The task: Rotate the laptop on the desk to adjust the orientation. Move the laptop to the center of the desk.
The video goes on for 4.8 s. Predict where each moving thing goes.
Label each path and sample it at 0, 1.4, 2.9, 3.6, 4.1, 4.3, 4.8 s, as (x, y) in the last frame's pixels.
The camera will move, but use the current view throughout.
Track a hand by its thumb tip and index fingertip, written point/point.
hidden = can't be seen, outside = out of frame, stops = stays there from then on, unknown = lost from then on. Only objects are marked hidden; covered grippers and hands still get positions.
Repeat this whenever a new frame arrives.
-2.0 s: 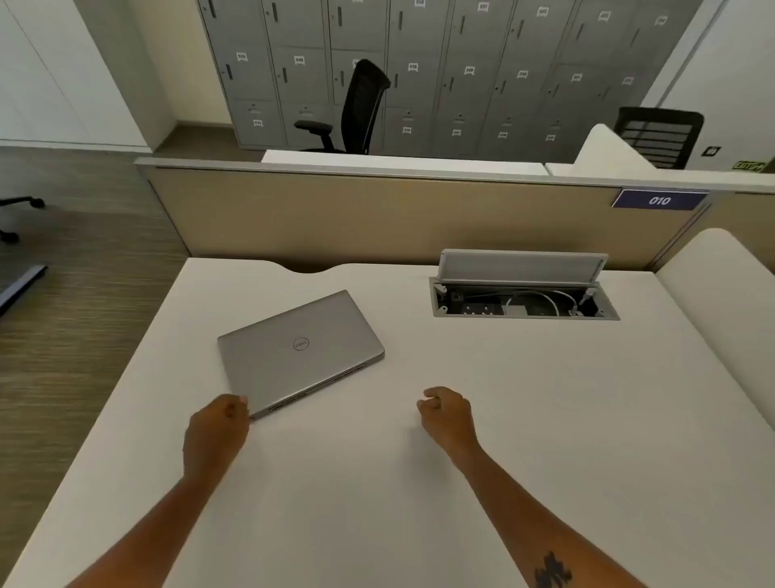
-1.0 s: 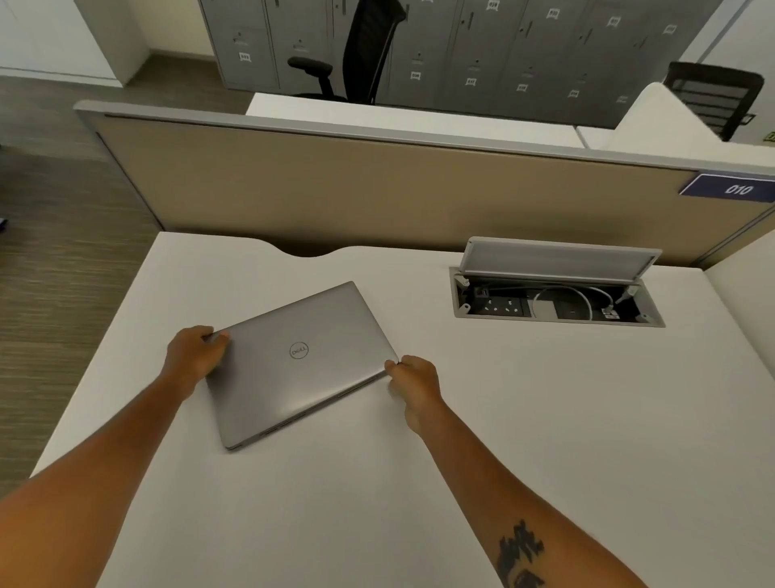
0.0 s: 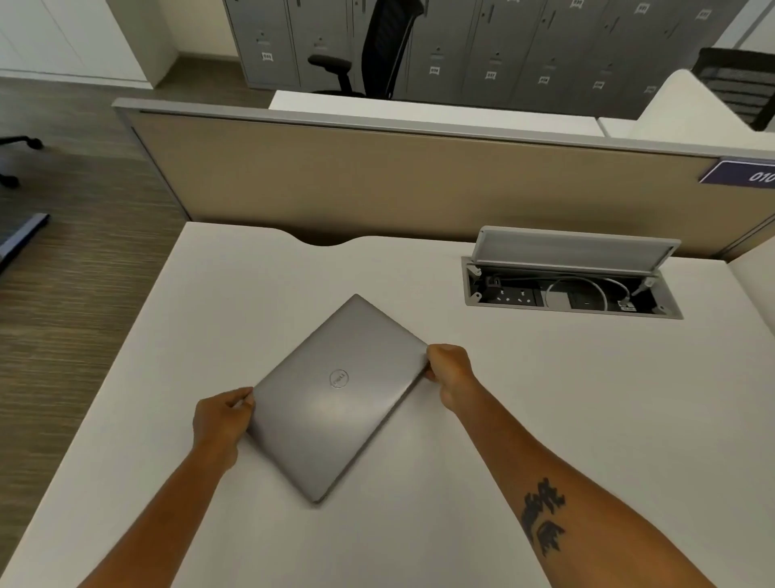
closed silver Dell laptop: (338, 383) (381, 430) (382, 435) (413, 439) stops
left hand: (251, 400)/(251, 394) (321, 494)/(302, 485) (336, 393)/(342, 406) (357, 438)/(376, 450) (379, 464)/(393, 467) (349, 434)/(349, 436) (328, 363)/(330, 389)
right hand: (434, 365)/(428, 359) (437, 348)/(440, 361) (439, 454)/(457, 470) (463, 390)/(465, 417) (457, 383)/(468, 410) (470, 400)/(468, 400) (515, 483)/(521, 498)

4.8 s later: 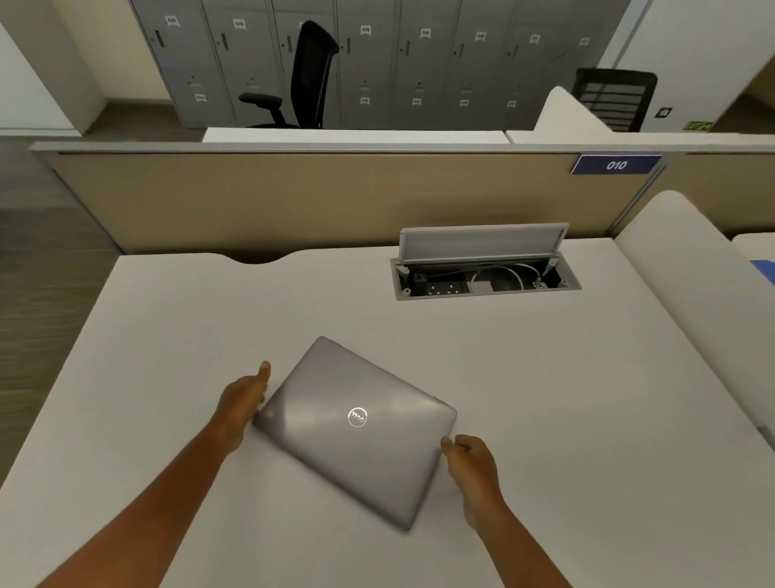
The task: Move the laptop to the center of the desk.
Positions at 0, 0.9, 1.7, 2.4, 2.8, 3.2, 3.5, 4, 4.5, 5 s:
closed silver Dell laptop: (357, 421) (368, 414) (399, 383) (409, 355) stops
left hand: (266, 363)/(272, 390) (279, 353)/(306, 385) (297, 350)/(334, 376) (308, 331)/(346, 354) (310, 329)/(346, 350) stops
right hand: (446, 444)/(452, 455) (446, 429)/(447, 449) (466, 369)/(473, 380) (467, 337)/(470, 342) (467, 333)/(469, 341) (467, 332)/(469, 341) (467, 330)/(466, 341) stops

